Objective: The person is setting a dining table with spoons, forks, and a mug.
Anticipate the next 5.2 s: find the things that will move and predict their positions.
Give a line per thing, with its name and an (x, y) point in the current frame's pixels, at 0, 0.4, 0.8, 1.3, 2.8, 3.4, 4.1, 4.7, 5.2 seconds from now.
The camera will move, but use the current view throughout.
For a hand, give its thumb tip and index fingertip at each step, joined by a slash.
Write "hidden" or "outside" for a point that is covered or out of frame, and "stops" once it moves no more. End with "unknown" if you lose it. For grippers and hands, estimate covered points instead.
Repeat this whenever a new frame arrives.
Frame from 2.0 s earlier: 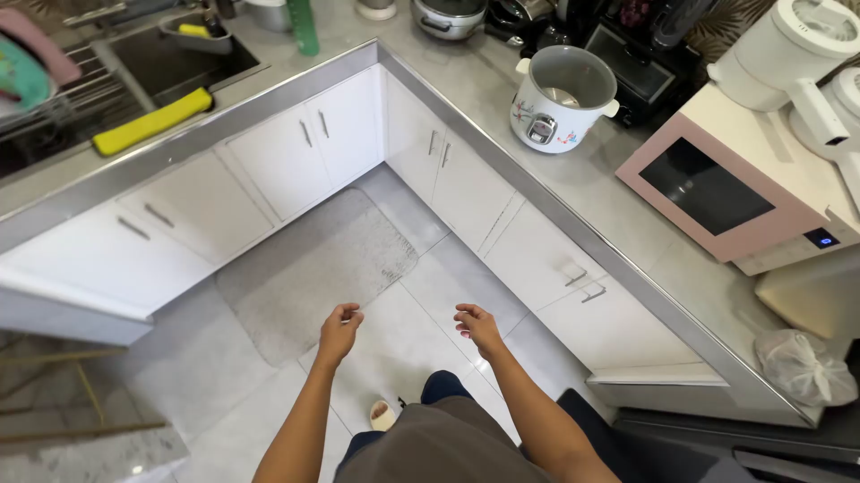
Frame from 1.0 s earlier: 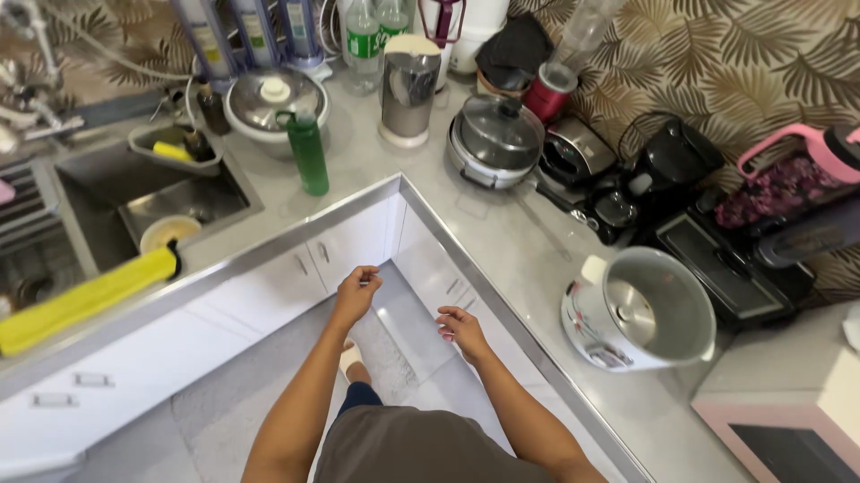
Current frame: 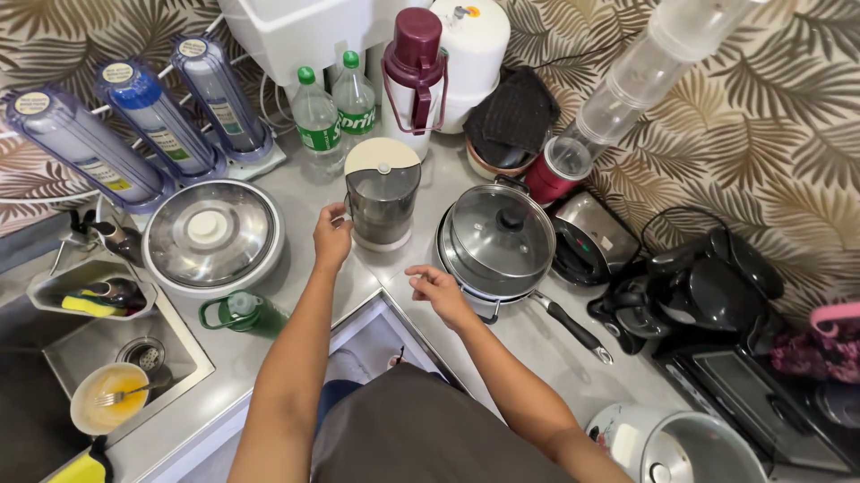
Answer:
metal spoon: hidden hidden hidden hidden hidden (379, 222) (342, 242) (348, 217) (354, 234)
metal fork: hidden hidden hidden hidden hidden hidden hidden (376, 170) (372, 238)
left hand: (350, 222)/(342, 206) (354, 220)/(347, 209) (376, 243)/(385, 231) (358, 213)/(337, 195) (357, 234)/(345, 229) (392, 238)/(400, 237) (353, 251)/(360, 253) (351, 240)/(361, 240) (373, 260)/(382, 254)
right hand: (413, 282)/(406, 275) (386, 227)/(412, 192) (378, 227)/(414, 193) (409, 205)/(412, 187) (402, 186)/(400, 182) (391, 210)/(390, 204) (398, 201)/(391, 193) (396, 176)/(390, 171) (377, 187)/(382, 177)

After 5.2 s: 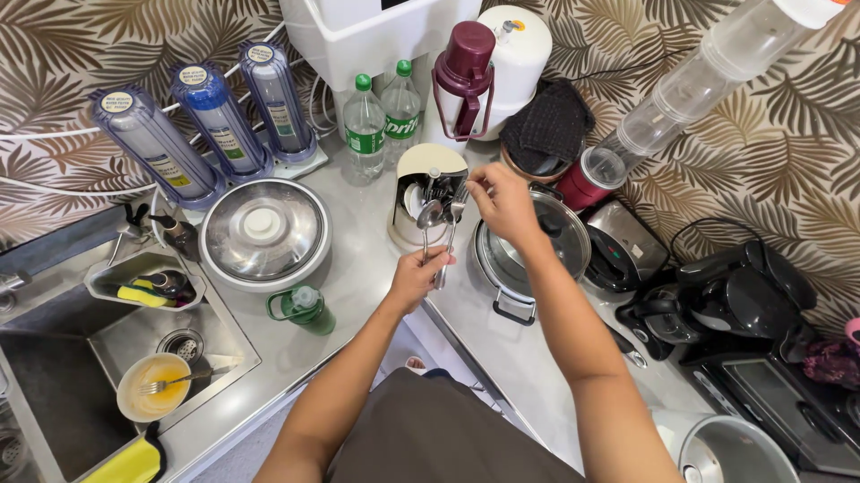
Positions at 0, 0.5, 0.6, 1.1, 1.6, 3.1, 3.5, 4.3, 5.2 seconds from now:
metal spoon: (427, 231) (420, 312) (413, 334) outside outside hidden hidden hidden hidden
metal fork: (451, 235) (463, 299) (467, 316) outside outside hidden hidden hidden hidden
left hand: (446, 256)/(452, 251) (431, 324)/(434, 319) (419, 347)/(425, 335) outside outside unknown
right hand: (467, 186)/(472, 177) (446, 293)/(438, 301) (450, 300)/(442, 307) outside outside unknown

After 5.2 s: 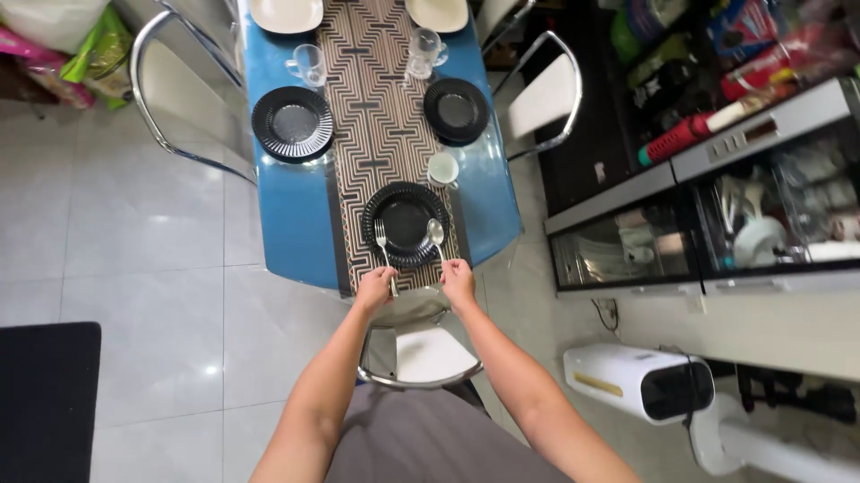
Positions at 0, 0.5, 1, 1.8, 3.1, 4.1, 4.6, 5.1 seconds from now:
metal spoon: (439, 248) (430, 232) (427, 228) (425, 227) (417, 369) hidden hidden hidden
metal fork: (386, 254) (396, 236) (392, 231) (389, 230) (379, 374) hidden hidden hidden
left hand: (391, 268)/(398, 275) (395, 262)/(398, 268) (394, 264)/(391, 262) (395, 265)/(385, 260) outside outside outside outside
right hand: (443, 260)/(444, 263) (435, 253)/(436, 252) (427, 256)/(433, 253) (426, 252)/(432, 252) outside outside outside outside

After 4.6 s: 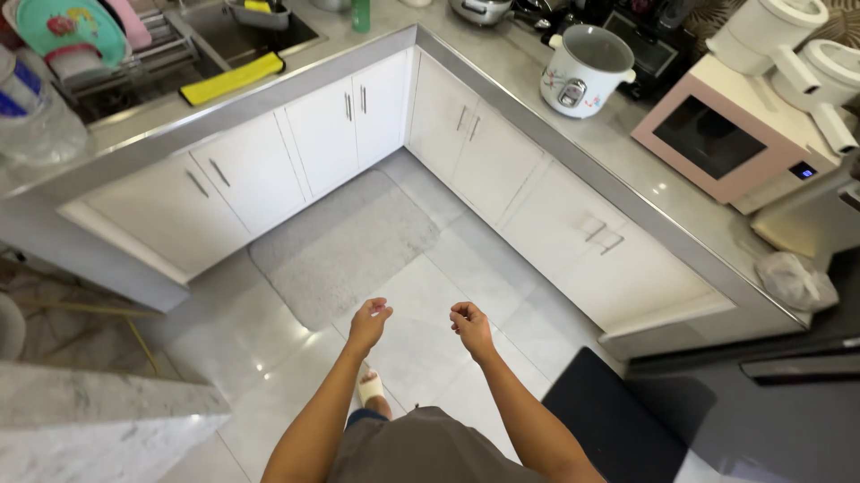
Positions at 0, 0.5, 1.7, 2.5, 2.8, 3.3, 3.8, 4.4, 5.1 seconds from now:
left hand: (390, 308)/(384, 300) (409, 177)/(405, 175) outside outside outside outside outside outside outside
right hand: (451, 313)/(451, 311) (462, 192)/(462, 192) outside outside outside outside outside outside outside

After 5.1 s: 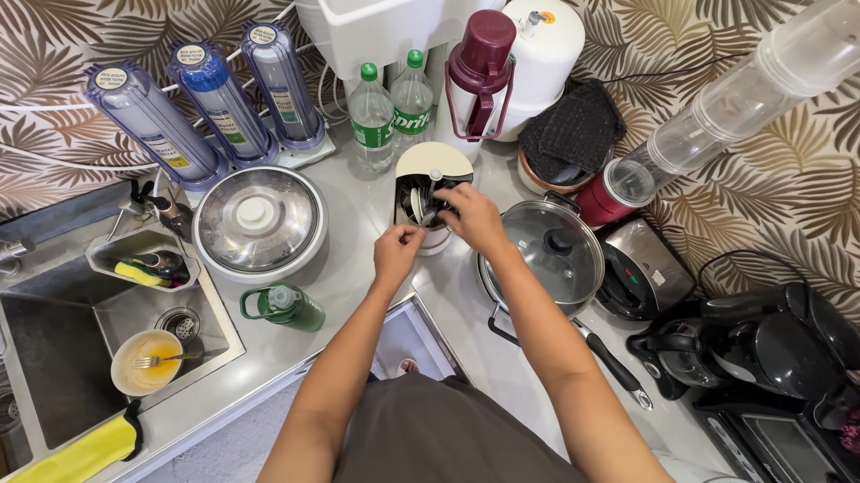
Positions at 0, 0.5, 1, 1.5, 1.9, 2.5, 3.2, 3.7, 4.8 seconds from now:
metal spoon: hidden hidden hidden hidden hidden hidden hidden (448, 188) (393, 238)
left hand: (425, 231)/(419, 233) (420, 236)/(416, 237) (411, 196)/(396, 167) (413, 184)/(401, 158) (438, 168)/(426, 135) (439, 158)/(421, 132) (377, 169)/(365, 163) (398, 209)/(382, 200) (400, 251)/(406, 248)
right hand: (441, 215)/(437, 196) (464, 191)/(462, 185) (466, 188)/(463, 186) (459, 247)/(461, 232) (439, 229)/(451, 212) (416, 233)/(428, 222) (465, 216)/(458, 202) (462, 191)/(456, 185) (440, 224)/(442, 216)

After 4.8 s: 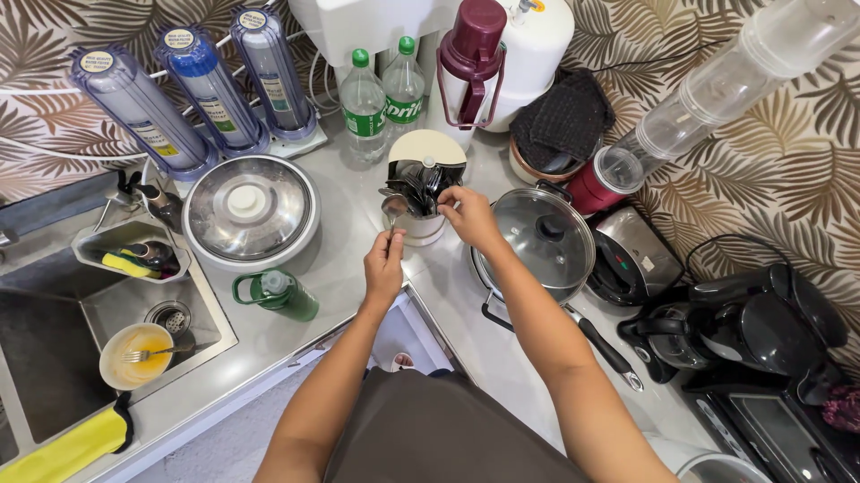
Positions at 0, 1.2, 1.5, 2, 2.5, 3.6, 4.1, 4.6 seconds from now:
metal spoon: (392, 223) (307, 353) outside outside outside outside hidden hidden
metal fork: hidden (310, 355) outside outside outside outside hidden hidden
left hand: (399, 236)/(405, 233) (326, 357)/(335, 349) outside outside outside outside unknown
right hand: (439, 209)/(440, 201) (320, 322)/(324, 325) outside outside outside outside unknown

